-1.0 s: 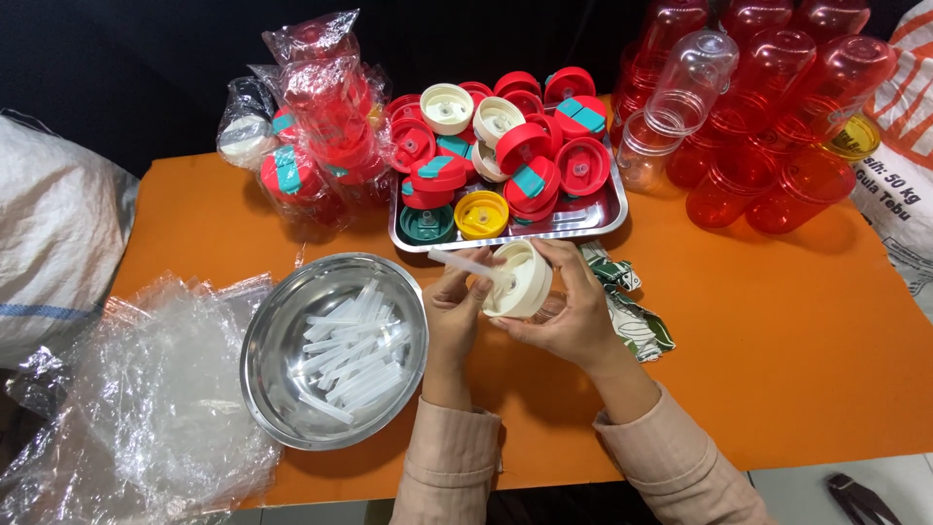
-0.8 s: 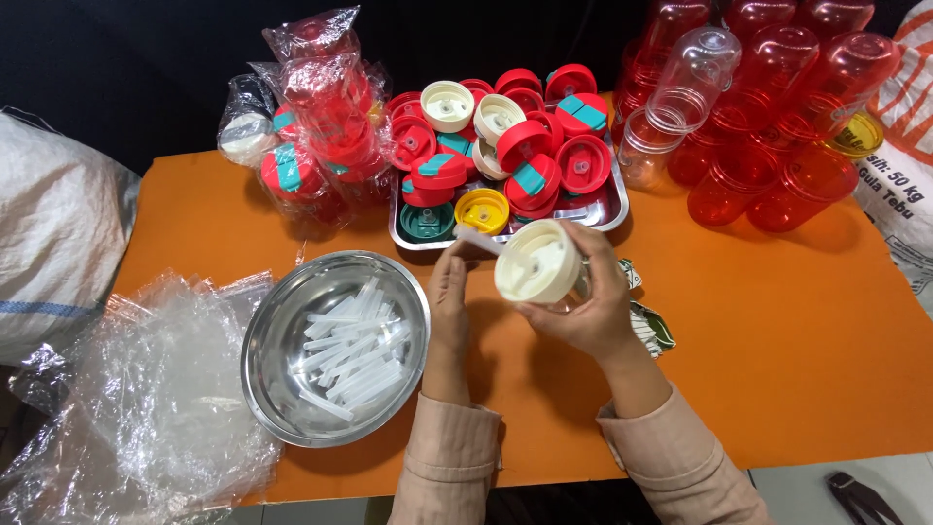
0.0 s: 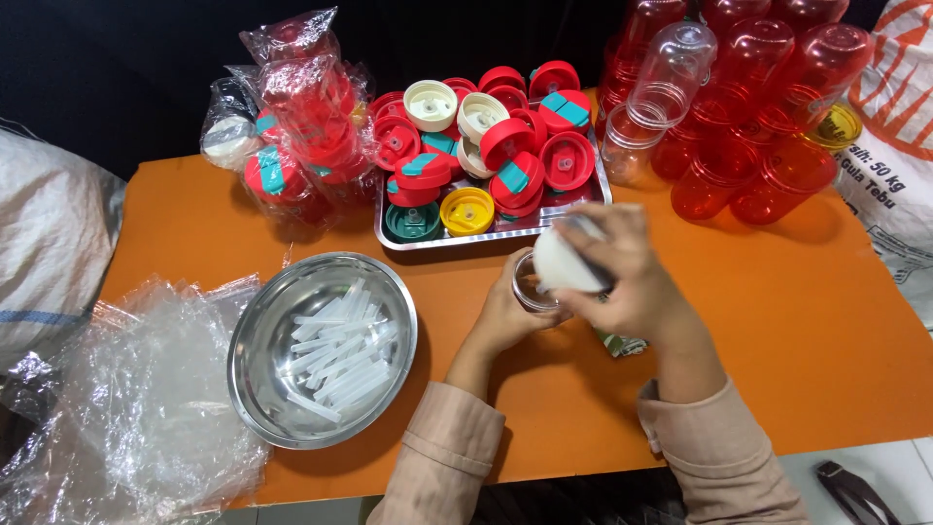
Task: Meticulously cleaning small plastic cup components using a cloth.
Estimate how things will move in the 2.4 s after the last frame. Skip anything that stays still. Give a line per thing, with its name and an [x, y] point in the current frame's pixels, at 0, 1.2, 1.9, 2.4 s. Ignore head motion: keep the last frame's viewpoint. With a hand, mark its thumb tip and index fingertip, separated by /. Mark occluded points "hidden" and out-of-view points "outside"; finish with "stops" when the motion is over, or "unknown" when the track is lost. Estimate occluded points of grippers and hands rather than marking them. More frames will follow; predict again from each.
cream lid with gray tab and attached straw: [570, 260] [545, 280] [523, 264] [498, 248]
clear plastic cup: [535, 286] [538, 339] [535, 314] [516, 295]
left hand: [575, 316]/[542, 249] [536, 312]/[548, 265] [544, 314]/[534, 276] [504, 303]/[516, 276]
right hand: [551, 299]/[552, 227] [536, 297]/[526, 262] [590, 257]/[557, 218] [593, 259]/[553, 237]

